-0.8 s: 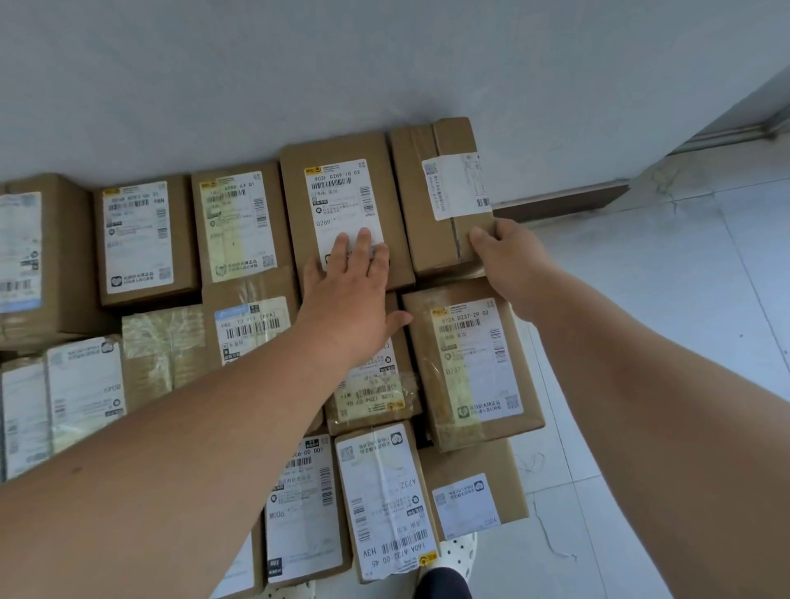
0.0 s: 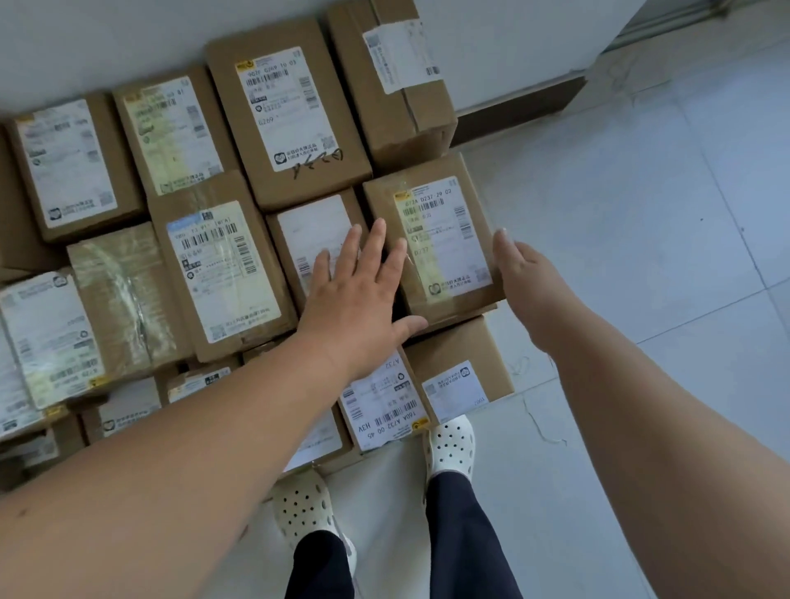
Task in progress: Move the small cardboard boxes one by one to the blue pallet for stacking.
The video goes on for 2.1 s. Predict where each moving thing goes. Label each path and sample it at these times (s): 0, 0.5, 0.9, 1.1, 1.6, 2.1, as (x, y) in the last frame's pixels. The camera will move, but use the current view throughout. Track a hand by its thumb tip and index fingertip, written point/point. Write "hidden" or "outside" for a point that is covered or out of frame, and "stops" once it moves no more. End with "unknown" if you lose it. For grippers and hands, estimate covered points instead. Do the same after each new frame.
left hand: (425, 311)/(400, 230) (502, 277)/(505, 208) (495, 285)/(499, 212) (506, 250)/(503, 163) (454, 156)/(431, 64) (451, 159)/(425, 71)
right hand: (498, 229)/(483, 249) (507, 269)/(490, 283) (496, 257)/(471, 278) (491, 227)/(502, 217) (451, 173)/(448, 143) (446, 174)/(451, 142)

